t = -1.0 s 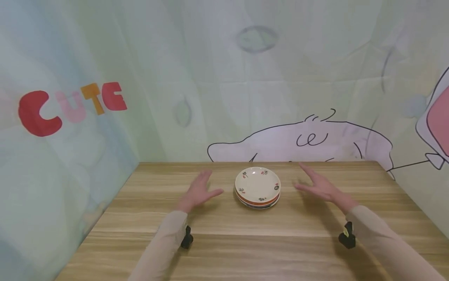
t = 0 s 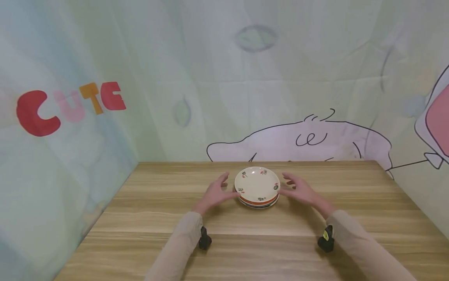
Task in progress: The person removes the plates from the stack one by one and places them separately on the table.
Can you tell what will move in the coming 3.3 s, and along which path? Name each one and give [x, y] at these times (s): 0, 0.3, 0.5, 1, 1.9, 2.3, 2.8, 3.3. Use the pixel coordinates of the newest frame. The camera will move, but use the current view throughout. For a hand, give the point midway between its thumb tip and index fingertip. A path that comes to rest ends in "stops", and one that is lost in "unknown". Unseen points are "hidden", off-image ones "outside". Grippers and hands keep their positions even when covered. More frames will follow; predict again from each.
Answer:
cream floral plate: [257, 183] [257, 183] [257, 183] [257, 184] [261, 184] [265, 184] [270, 183] [280, 179]
right hand: [271, 181] [267, 181] [265, 181] [264, 181] [269, 178] [273, 176] [278, 175] [288, 173]

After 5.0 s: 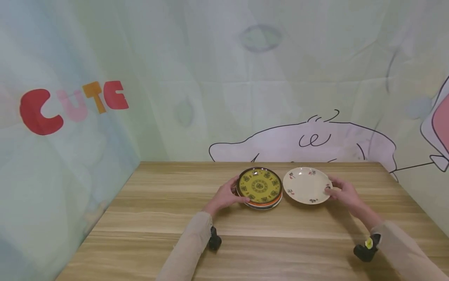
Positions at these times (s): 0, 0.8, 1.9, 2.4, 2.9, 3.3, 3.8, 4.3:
right hand: [316, 182] [314, 188] [315, 189] [310, 181] [284, 177] [274, 180] [268, 182] [268, 183]

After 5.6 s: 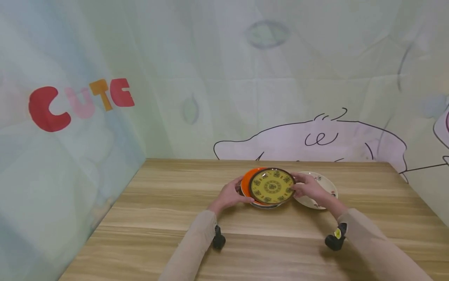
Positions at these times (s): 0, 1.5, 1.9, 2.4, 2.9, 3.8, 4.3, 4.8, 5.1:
yellow patterned plate with brown rim: [272, 187] [282, 182] [288, 183] [294, 184] [306, 185] [327, 183] [336, 183] [347, 182] [355, 181]
right hand: [281, 179] [293, 176] [297, 178] [305, 181] [316, 181] [338, 181] [347, 181] [359, 182] [367, 186]

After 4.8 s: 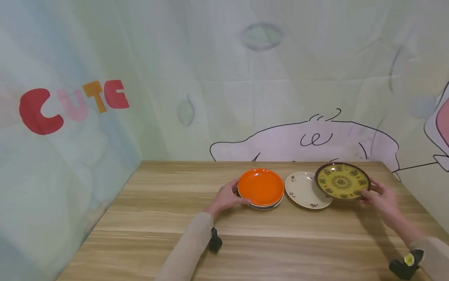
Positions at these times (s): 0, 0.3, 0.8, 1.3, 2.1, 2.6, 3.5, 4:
yellow patterned plate with brown rim: [342, 181] [350, 181] [356, 184] [361, 189] [362, 191] [359, 192] [357, 191] [355, 190]
right hand: [354, 182] [361, 185] [366, 190] [372, 193] [374, 198] [373, 199] [369, 199] [367, 198]

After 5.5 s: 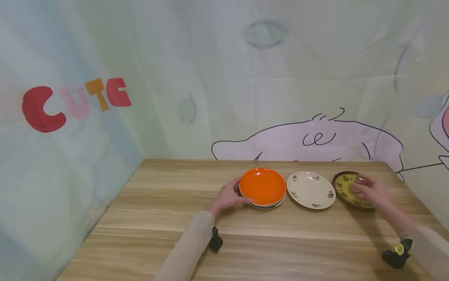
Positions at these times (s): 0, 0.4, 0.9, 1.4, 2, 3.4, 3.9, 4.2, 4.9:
orange plate: [263, 187] [263, 187] [263, 187] [263, 187] [263, 186] [264, 187] [267, 187] [269, 188] [274, 186]
right hand: [344, 178] [319, 175] [294, 177] [280, 179] [273, 182] [273, 184] [276, 183] [278, 183] [284, 182]

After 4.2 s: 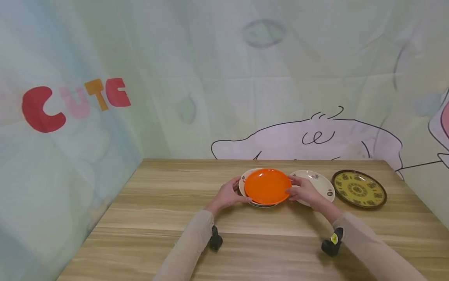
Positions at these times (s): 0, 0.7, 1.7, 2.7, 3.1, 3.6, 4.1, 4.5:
orange plate: [268, 187] [273, 185] [301, 191] [318, 209] [323, 215] [327, 224] [330, 234] [330, 236]
right hand: [277, 182] [283, 181] [312, 186] [327, 201] [331, 205] [332, 212] [337, 219] [335, 220]

